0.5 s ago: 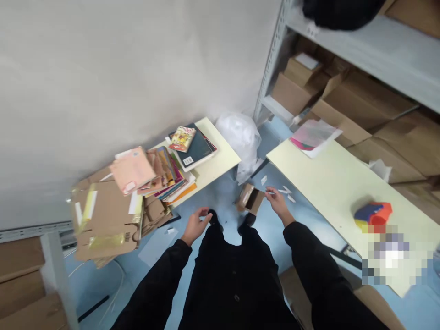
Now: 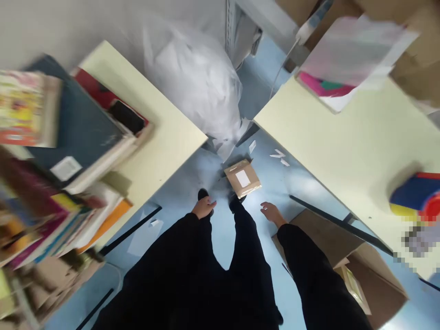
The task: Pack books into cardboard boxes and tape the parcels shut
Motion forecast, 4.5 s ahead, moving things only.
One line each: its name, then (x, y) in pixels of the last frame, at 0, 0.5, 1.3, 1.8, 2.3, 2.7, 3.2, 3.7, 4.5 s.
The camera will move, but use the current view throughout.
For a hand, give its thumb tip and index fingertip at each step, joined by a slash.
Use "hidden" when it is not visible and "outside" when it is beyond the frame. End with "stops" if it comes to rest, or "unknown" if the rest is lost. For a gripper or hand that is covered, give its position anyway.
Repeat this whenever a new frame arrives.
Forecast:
small brown cardboard box with white label: (243, 179) (239, 172) (237, 172) (245, 199) outside outside outside outside outside
left hand: (217, 205)/(214, 203) (232, 178)/(227, 176) (224, 172)/(225, 174) (215, 211)/(219, 213) outside outside outside outside outside
right hand: (262, 210)/(260, 208) (253, 184)/(256, 177) (251, 167)/(252, 167) (278, 216)/(280, 220) outside outside outside outside outside

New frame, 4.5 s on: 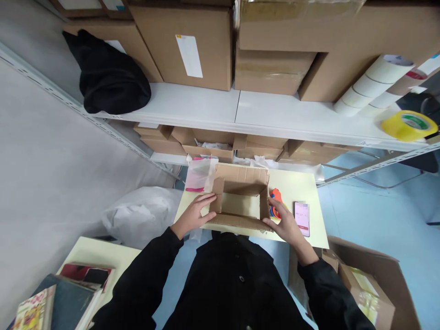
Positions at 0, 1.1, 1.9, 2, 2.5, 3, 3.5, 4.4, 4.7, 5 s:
small brown cardboard box with white label: (241, 198) (235, 195) (230, 203) (230, 203) (233, 200) (236, 199) (237, 194) (230, 200) (225, 208) (213, 220)
blue and orange tape dispenser: (275, 203) (275, 203) (275, 203) (275, 203) (275, 203) (275, 203) (275, 203) (275, 178) (243, 187) (245, 187)
left hand: (215, 213)/(217, 197) (212, 200)/(207, 185) (214, 199)/(200, 180) (213, 200)/(200, 180) (220, 203)/(224, 193) (229, 214)/(233, 196) (228, 211)/(233, 194) (228, 214)/(232, 196) (228, 214)/(230, 195) (218, 194)/(223, 191)
right hand: (264, 220)/(268, 197) (266, 207)/(274, 185) (260, 197)/(257, 186) (261, 206)/(257, 192) (259, 212)/(257, 193) (262, 202)/(259, 194) (285, 196)/(281, 191) (288, 177)/(292, 190) (246, 179)/(253, 189) (251, 180)/(259, 190)

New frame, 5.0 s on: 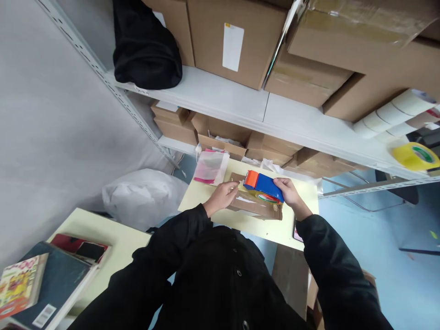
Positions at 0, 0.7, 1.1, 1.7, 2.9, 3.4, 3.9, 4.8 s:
small brown cardboard box with white label: (255, 202) (255, 202) (255, 202) (255, 202) (255, 202) (258, 213) (279, 212) (286, 200)
blue and orange tape dispenser: (263, 186) (263, 190) (262, 198) (264, 204) (264, 213) (264, 213) (265, 212) (276, 209)
left hand: (239, 188)/(242, 186) (238, 184)/(239, 190) (230, 187)/(226, 192) (226, 191)/(222, 196) (223, 200)/(219, 205) (228, 208)/(222, 197) (236, 231)/(250, 194) (223, 217)/(232, 186)
right hand: (274, 180)/(277, 191) (270, 184)/(274, 195) (269, 192)/(275, 203) (272, 197)/(278, 209) (270, 209)/(278, 219) (270, 208)/(278, 219) (271, 208)/(278, 218) (279, 204)/(291, 213)

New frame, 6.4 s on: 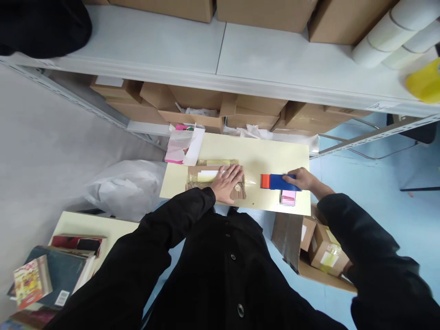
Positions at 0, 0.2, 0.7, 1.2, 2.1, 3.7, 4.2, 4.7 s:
small brown cardboard box with white label: (215, 181) (216, 181) (219, 182) (217, 182) (211, 183) (225, 175) stops
blue and orange tape dispenser: (279, 182) (268, 183) (260, 181) (249, 180) (268, 173) (255, 184) stops
left hand: (231, 202)/(242, 173) (232, 202)/(243, 175) (214, 204)/(213, 168) (215, 203)/(214, 168) (194, 205)/(182, 172) (200, 175)/(197, 161) (197, 173)/(201, 164) (192, 196)/(198, 186)
right hand: (278, 177)/(288, 184) (265, 178)/(276, 181) (254, 176)/(264, 175) (249, 178)/(253, 180) (277, 181)/(276, 181) (259, 170)/(258, 166) (255, 171)/(251, 170) (243, 195)/(247, 184)

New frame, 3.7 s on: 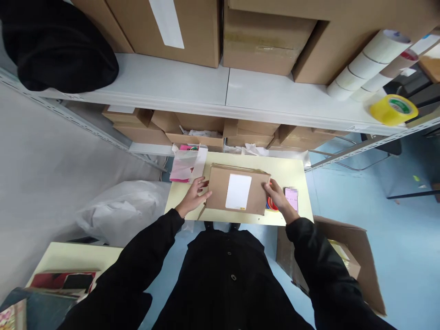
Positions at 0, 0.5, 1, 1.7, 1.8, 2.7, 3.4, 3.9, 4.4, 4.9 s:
small brown cardboard box with white label: (237, 191) (231, 190) (232, 192) (233, 200) (233, 200) (231, 201) (235, 193) stops
left hand: (211, 192)/(206, 178) (208, 190)/(208, 181) (201, 214)/(206, 203) (203, 189)/(198, 182) (202, 186)/(195, 179) (223, 206)/(220, 207) (210, 213)/(207, 187) (212, 222)/(207, 185) (211, 216)/(207, 179) (183, 172)/(171, 169)
right hand: (265, 184)/(263, 181) (261, 186)/(256, 185) (251, 210)/(253, 199) (261, 190)/(260, 195) (262, 190)/(260, 194) (255, 192)/(248, 185) (255, 176)/(251, 168) (260, 212)/(256, 176) (259, 208)/(256, 174) (260, 208)/(257, 174)

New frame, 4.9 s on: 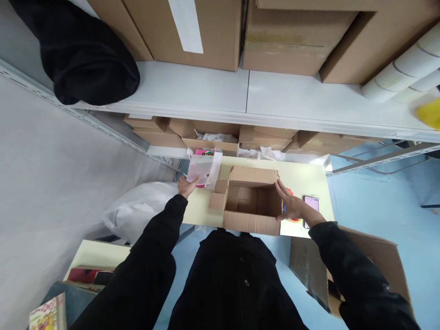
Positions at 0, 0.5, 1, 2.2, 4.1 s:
pink book in translucent white wrap: (204, 169) (204, 170) (205, 169) (178, 163) (250, 200)
left hand: (200, 178)/(187, 174) (195, 177)/(193, 176) (199, 182)/(191, 179) (160, 181)/(156, 173) (240, 199)/(238, 190)

